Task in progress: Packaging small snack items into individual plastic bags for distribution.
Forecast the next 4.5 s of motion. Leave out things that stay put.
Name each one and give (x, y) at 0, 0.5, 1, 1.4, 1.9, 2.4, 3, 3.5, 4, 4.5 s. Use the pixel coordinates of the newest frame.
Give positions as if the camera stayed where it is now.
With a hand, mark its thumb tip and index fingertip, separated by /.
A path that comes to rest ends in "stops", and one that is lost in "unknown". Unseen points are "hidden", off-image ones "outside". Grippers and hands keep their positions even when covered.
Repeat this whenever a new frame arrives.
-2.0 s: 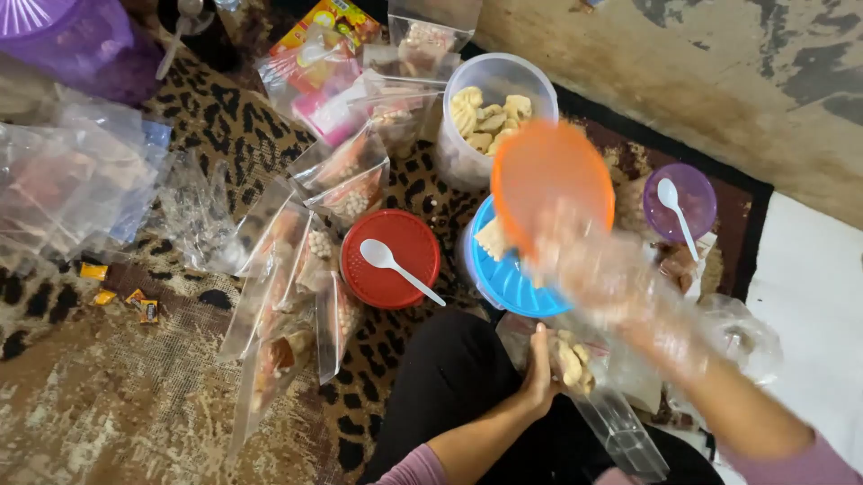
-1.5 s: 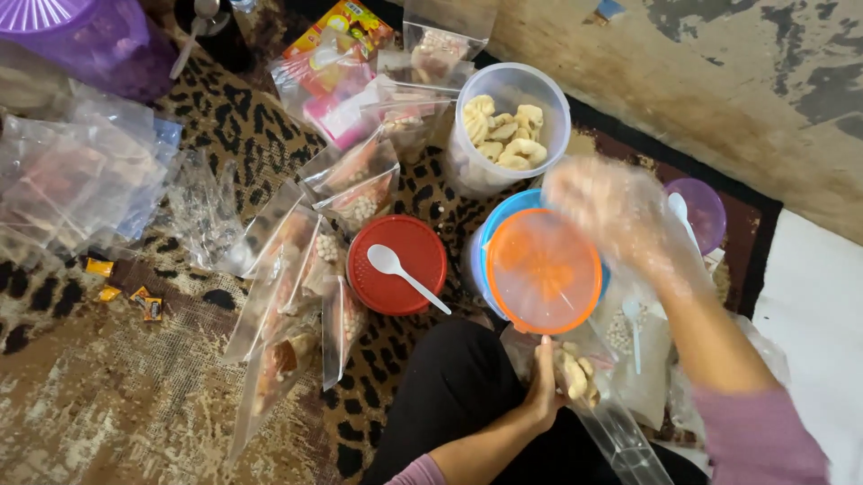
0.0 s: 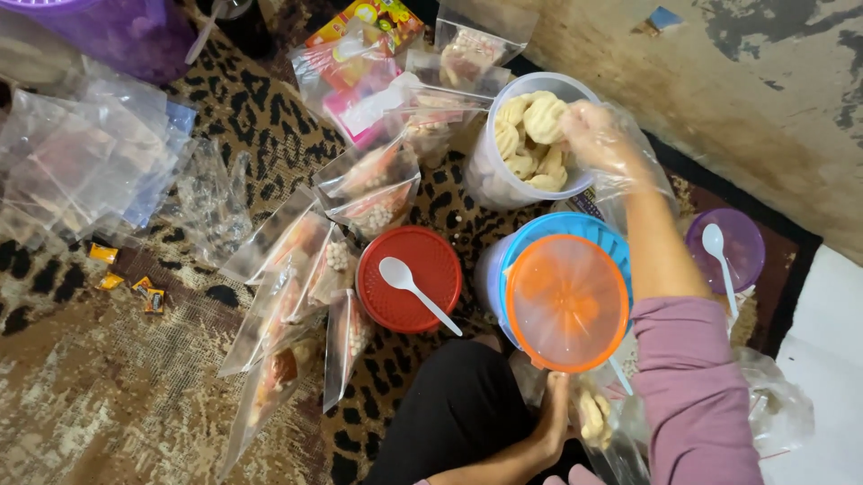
clear plastic bag of crackers: (601, 430) (602, 430) (604, 431) (604, 433) (605, 433) (612, 441) (593, 451) (580, 443) (580, 459) outside
large hollow pale cracker: hidden hidden hidden (561, 135) (561, 105) (642, 181) outside outside outside outside
left hand: (561, 369)/(573, 380) (561, 369)/(575, 385) (564, 366)/(573, 364) (565, 371)/(575, 367) (565, 369)/(578, 366) (550, 365)/(593, 415) (546, 378)/(581, 417) (539, 379)/(578, 392) (553, 394)/(589, 393) (578, 409)/(610, 409)
right hand: (566, 120)/(560, 130) (572, 111)/(567, 126) (556, 146)/(555, 129) (587, 137)/(559, 113) (570, 121)/(568, 129) (672, 194)/(688, 180) outside outside outside outside

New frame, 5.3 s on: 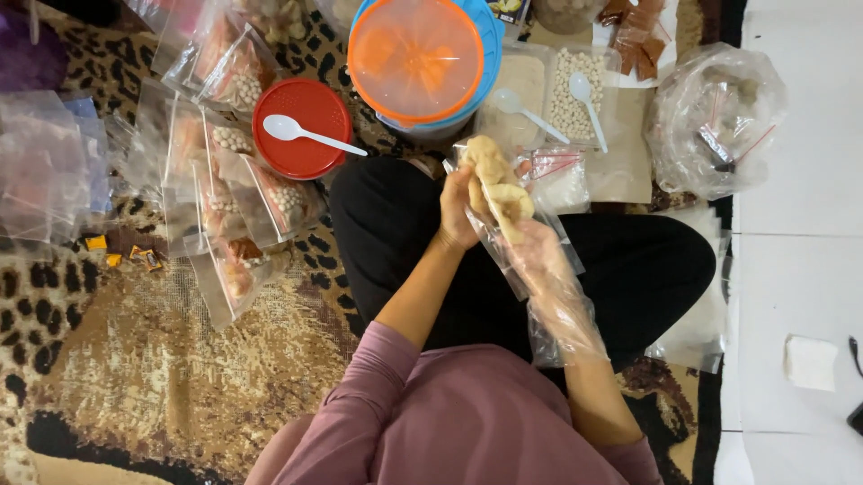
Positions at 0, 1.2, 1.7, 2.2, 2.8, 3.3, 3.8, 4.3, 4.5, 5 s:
large hollow pale cracker: (510, 206) (502, 207) (497, 210) (496, 211) (491, 211) (497, 208) (504, 203) (503, 206) (507, 202) (504, 195)
left hand: (477, 149)/(508, 144) (484, 163)/(502, 165) (481, 158)/(498, 160) (456, 152)/(493, 153) (446, 148)/(471, 139) (466, 161)/(492, 159) (473, 158)/(503, 159) (471, 158)/(507, 160) (475, 159)/(513, 163) (479, 169)/(506, 165)
right hand: (516, 253)/(519, 217) (531, 264)/(492, 241) (525, 255)/(511, 211) (513, 254)/(512, 217) (511, 257)/(506, 214) (519, 247)/(516, 216) (513, 237)/(516, 206) (504, 245)/(510, 229) (512, 238)/(516, 234) (502, 248)/(492, 214)

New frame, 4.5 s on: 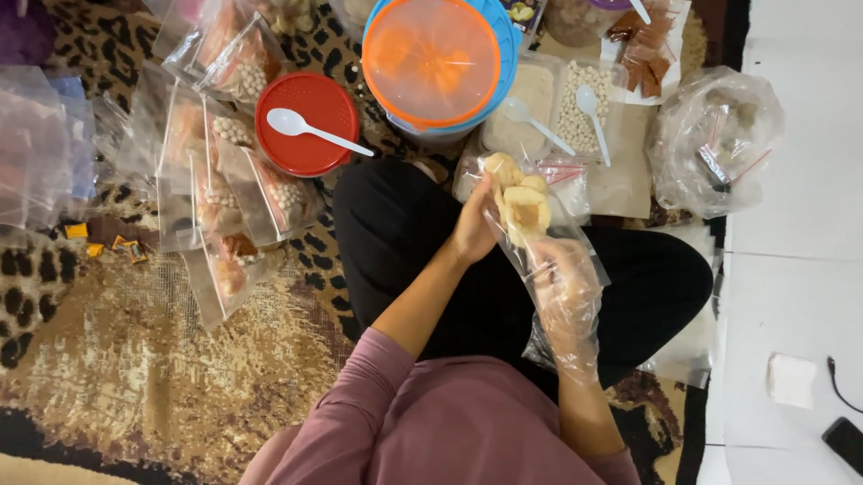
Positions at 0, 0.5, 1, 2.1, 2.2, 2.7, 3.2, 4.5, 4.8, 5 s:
clear plastic bag of crackers: (527, 218) (521, 214) (521, 215) (520, 210) (520, 210) (520, 218) (519, 219) (566, 186) (598, 216) (585, 208)
large hollow pale cracker: (525, 213) (514, 204) (518, 207) (524, 213) (524, 212) (517, 211) (520, 216) (572, 189) (597, 223) (576, 215)
left hand: (487, 166)/(523, 171) (491, 176)/(517, 174) (509, 175)/(527, 177) (513, 182)/(493, 168) (514, 185)/(490, 170) (501, 174)/(508, 172) (503, 175)/(496, 168) (485, 177)/(512, 173) (550, 245)/(545, 159) (559, 265)/(572, 163)
right hand: (528, 249)/(532, 246) (520, 259)/(512, 224) (523, 271)/(510, 237) (523, 261)/(502, 230) (523, 261)/(499, 238) (539, 267)/(509, 232) (536, 267)/(506, 238) (632, 225)/(623, 222) (673, 234)/(643, 197) (669, 192)/(650, 192)

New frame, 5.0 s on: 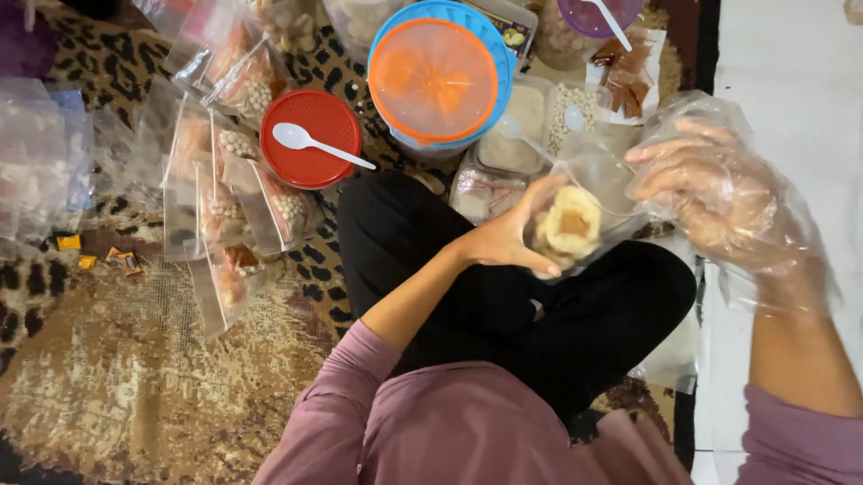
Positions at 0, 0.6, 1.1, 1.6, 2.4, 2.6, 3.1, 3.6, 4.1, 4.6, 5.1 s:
round orange lid: (433, 81) (433, 81) (431, 72) outside outside outside outside outside stops
clear plastic bag of crackers: (580, 216) (550, 219) (544, 235) (549, 212) (548, 217) (547, 216) (551, 219) (558, 193) (544, 206) (541, 203) (554, 187)
small packet of brown and white snacks: hidden hidden hidden (443, 92) (443, 92) (443, 92) (443, 92) (443, 92) (443, 92) (443, 92) (463, 101)
left hand: (556, 270)/(565, 175) (553, 239)/(547, 183) (558, 243)/(558, 222) (547, 239)/(548, 181) (553, 238)/(546, 204) (555, 236)/(542, 214) (555, 235)/(545, 194) (550, 230)/(547, 166) (554, 229)/(548, 166) (551, 230)/(544, 172) (553, 225)/(549, 160)
right hand: (657, 199)/(640, 200) (486, 132)/(476, 98) (443, 131)/(440, 119) outside outside outside outside outside (442, 70)/(421, 54) (405, 67)/(391, 62) (486, 28)/(482, 7)

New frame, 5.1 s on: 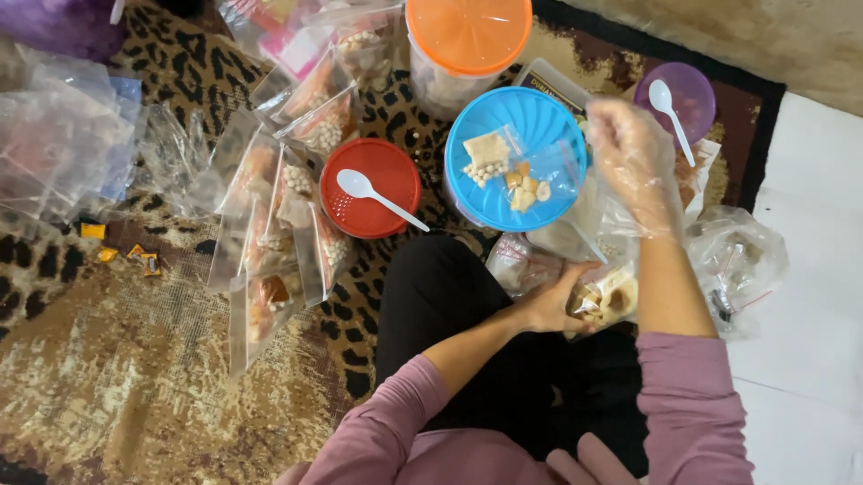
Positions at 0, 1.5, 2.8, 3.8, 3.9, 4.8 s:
clear plastic bag of crackers: (605, 292) (619, 352) (614, 419) (614, 429) (614, 432) (593, 442)
large hollow pale cracker: hidden (616, 352) (611, 422) (609, 426) (608, 431) (581, 444)
small packet of brown and white snacks: (530, 186) (751, 329) (645, 388) (634, 405) (633, 408) (610, 444)
left hand: (599, 332)/(604, 263) (589, 395)/(597, 318) (597, 445)/(608, 404) (592, 449)/(603, 411) (590, 453)/(599, 415) (569, 484)/(597, 415)
right hand: (579, 136)/(579, 116) (839, 402)/(820, 353) (694, 400)/(675, 384) (650, 402)/(684, 412) (655, 407)/(672, 414) (634, 458)/(618, 441)

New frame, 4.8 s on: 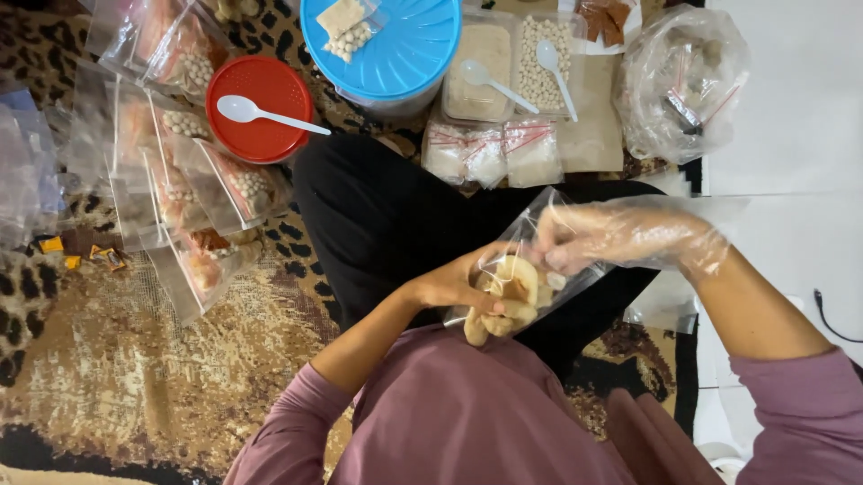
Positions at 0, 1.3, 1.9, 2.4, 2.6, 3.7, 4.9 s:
clear plastic bag of crackers: (519, 273) (511, 263) (503, 266) (501, 268) (500, 268) (519, 261) (520, 254)
large hollow pale cracker: (514, 282) (500, 265) (490, 273) (490, 275) (491, 275) (509, 265) (510, 248)
small packet of brown and white snacks: (552, 276) (536, 255) (526, 263) (524, 265) (520, 272) (548, 256) (549, 244)
left hand: (505, 319)/(530, 252) (504, 284)/(517, 235) (492, 292)/(508, 237) (495, 295)/(509, 237) (494, 294)/(508, 236) (503, 304)/(515, 243) (508, 275)/(522, 236)
right hand: (549, 269)/(541, 264) (555, 230)/(539, 223) (536, 236)/(536, 220) (532, 247)/(518, 229) (523, 259)/(504, 241) (545, 217)/(525, 216) (554, 200)/(547, 209)

